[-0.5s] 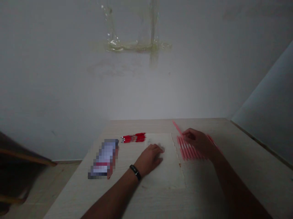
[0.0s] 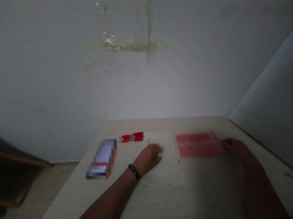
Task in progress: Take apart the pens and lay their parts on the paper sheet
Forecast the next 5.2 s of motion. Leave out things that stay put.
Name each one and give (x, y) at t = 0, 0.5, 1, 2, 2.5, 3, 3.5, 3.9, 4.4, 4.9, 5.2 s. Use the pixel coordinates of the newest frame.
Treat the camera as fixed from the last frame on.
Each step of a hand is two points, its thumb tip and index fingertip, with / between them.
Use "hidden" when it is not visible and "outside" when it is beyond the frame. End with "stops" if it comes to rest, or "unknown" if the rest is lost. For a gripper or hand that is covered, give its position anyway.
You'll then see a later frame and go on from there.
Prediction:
pink pen: (111, 164) (111, 164) (111, 164) (111, 164) (111, 164) (134, 153) (150, 142) (154, 141) (159, 147) stops
left hand: (160, 159)/(163, 154) (160, 161)/(165, 154) (161, 160)/(165, 155) (133, 154)/(130, 148) (133, 153)/(135, 144) (132, 154)/(134, 152) (151, 145)/(150, 146) (153, 141)/(152, 143) (157, 150)/(157, 151) (156, 150)/(155, 156) (156, 149)/(156, 151)
right hand: (222, 144)/(222, 144) (220, 145)/(220, 145) (219, 143)/(219, 145) (168, 144)/(168, 146) (168, 145)/(168, 147) (168, 145)/(168, 148) (165, 149)/(164, 146) (165, 143)/(166, 147) (164, 147)/(165, 152) (163, 148)/(165, 150) (164, 147)/(164, 150)

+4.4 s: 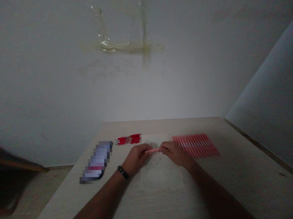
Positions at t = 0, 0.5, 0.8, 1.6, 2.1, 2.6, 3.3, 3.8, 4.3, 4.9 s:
pink pen: (154, 150) (155, 150) (154, 150) (154, 150) (154, 151) (149, 148) (153, 151) (152, 151) (150, 150) (151, 155)
short pink pen barrel section: hidden hidden hidden hidden hidden hidden (166, 144) (166, 148) (165, 148) (161, 148)
white pen refill: hidden hidden hidden hidden hidden (153, 148) (160, 140) (158, 147) (157, 150) (157, 152)
left hand: (153, 152)/(153, 153) (152, 152)/(151, 158) (152, 151)/(152, 153) (152, 152)/(152, 153) (152, 153)/(152, 153) (147, 149)/(149, 146) (155, 152)/(153, 151) (152, 154)/(152, 150) (151, 152)/(152, 148) (155, 155)/(156, 155)
right hand: (160, 149)/(161, 154) (159, 150)/(161, 152) (161, 149)/(161, 151) (158, 153)/(156, 148) (159, 154)/(156, 151) (163, 152)/(156, 150) (166, 147)/(162, 144) (167, 150)/(161, 149) (166, 150)/(161, 150) (163, 150)/(158, 150)

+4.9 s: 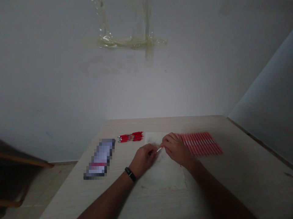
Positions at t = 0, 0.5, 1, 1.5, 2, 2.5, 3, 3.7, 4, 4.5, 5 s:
short pink pen barrel section: (164, 146) (173, 136) (169, 148) (169, 149) (167, 150) stops
white pen refill: (159, 150) (159, 147) (158, 148) (159, 149) (158, 149) (159, 149) (160, 150) (162, 155) (162, 157) stops
left hand: (157, 152)/(159, 153) (153, 152)/(155, 152) (153, 152)/(153, 154) (153, 152)/(153, 153) (154, 151)/(153, 153) (154, 152)/(153, 153) (154, 152)/(154, 154) (155, 153)/(157, 152) (154, 154)/(155, 151) (154, 154)/(155, 149) (155, 154)/(155, 147)
right hand: (165, 148)/(161, 148) (174, 138)/(170, 138) (168, 148)/(167, 149) (167, 149)/(166, 146) (172, 145)/(173, 147) (176, 151)/(174, 152) (172, 145)/(171, 146) (169, 154)/(168, 155) (173, 155)/(171, 157) (170, 151)/(172, 152) (172, 157)/(172, 158)

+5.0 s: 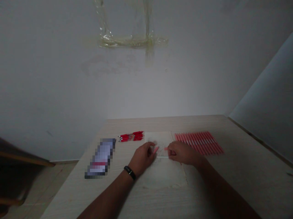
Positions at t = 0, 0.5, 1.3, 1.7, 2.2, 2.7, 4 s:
right hand: (173, 157)/(172, 158) (171, 156)/(172, 155) (160, 150)/(161, 150) (158, 150)/(160, 150) (161, 149)/(162, 148) (162, 149)/(162, 148) (165, 149)/(166, 149)

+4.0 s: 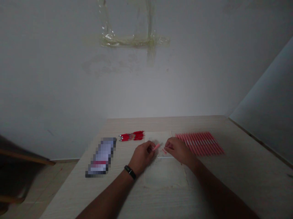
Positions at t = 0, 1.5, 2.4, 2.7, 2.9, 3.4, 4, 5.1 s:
pink pen: (156, 148) (156, 151) (152, 150) (151, 148) (151, 148) (151, 155) stops
left hand: (156, 150)/(156, 150) (158, 152)/(156, 153) (154, 153)/(154, 152) (153, 150)/(153, 150) (151, 148)/(151, 148) (141, 136)/(140, 141) (142, 138)/(142, 140) (153, 148)/(157, 146)
right hand: (165, 149)/(167, 149) (163, 149)/(166, 150) (164, 147)/(167, 149) (169, 143)/(171, 146) (172, 142)/(173, 144) (182, 136)/(181, 137) (182, 134)/(184, 138) (174, 139)/(178, 145)

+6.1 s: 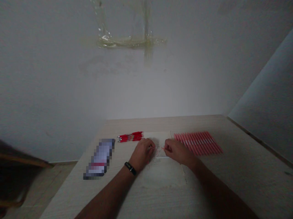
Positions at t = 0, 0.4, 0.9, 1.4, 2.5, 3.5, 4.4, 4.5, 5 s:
white pen refill: (163, 158) (163, 158) (163, 158) (163, 158) (163, 158) (163, 158) (164, 157) (164, 157) (160, 151)
left hand: (153, 149)/(154, 149) (152, 149)/(155, 148) (155, 150)/(156, 151) (158, 152)/(159, 148) (153, 151)/(153, 149) (154, 148)/(154, 147) (155, 149)/(154, 148) (154, 150)/(153, 149) (156, 154)/(158, 155)
right hand: (166, 150)/(167, 151) (165, 148)/(163, 148) (163, 149)/(161, 150) (159, 153)/(159, 153) (164, 147)/(164, 148) (167, 144)/(163, 142) (173, 158)/(172, 157) (173, 157)/(172, 156) (164, 152)/(164, 152)

